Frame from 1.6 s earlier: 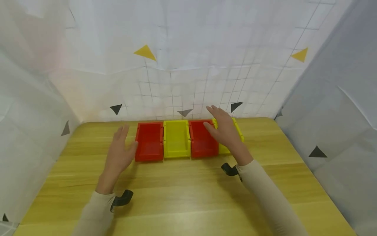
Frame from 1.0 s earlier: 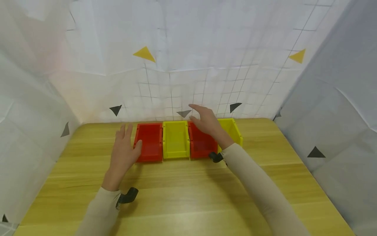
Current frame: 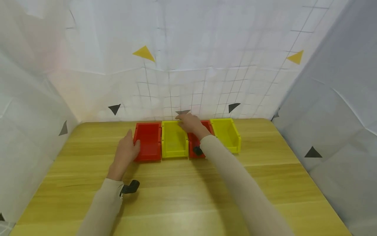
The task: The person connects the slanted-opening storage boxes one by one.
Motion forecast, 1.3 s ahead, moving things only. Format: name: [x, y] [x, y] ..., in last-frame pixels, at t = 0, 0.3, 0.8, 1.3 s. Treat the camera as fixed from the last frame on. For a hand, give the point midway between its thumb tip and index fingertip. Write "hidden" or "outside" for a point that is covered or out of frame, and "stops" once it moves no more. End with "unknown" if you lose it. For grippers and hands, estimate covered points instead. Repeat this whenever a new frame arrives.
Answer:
red storage box: [148, 141] [148, 141] [145, 140] [148, 151]
yellow storage box: [175, 139] [175, 139] [175, 134] [183, 138]
left hand: [139, 137] [140, 142] [138, 141] [139, 151]

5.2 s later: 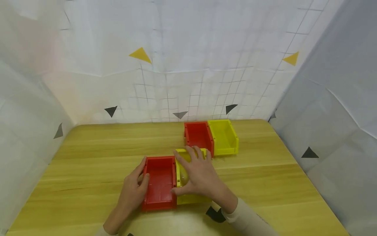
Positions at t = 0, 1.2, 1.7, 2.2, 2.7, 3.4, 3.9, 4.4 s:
red storage box: [160, 183] [159, 183] [159, 183] [159, 183] [160, 183] [156, 186] [152, 186] [152, 186]
yellow storage box: [193, 176] [193, 177] [192, 180] [193, 181] [192, 182] [190, 185] [185, 183] [185, 183]
left hand: [152, 165] [152, 165] [152, 165] [152, 166] [152, 166] [149, 168] [143, 167] [144, 167]
right hand: [176, 172] [176, 172] [176, 175] [177, 176] [177, 177] [175, 177] [198, 130] [202, 125]

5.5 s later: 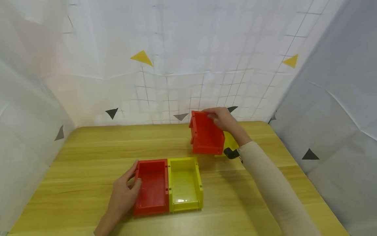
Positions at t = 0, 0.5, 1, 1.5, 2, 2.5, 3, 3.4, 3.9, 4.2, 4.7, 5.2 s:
red storage box: [207, 133] [213, 144] [218, 156] [218, 166] [218, 171] [218, 175] stops
right hand: [210, 115] [215, 123] [219, 133] [218, 143] [218, 147] [217, 151] [217, 152] [215, 152] [205, 167] [201, 172] stops

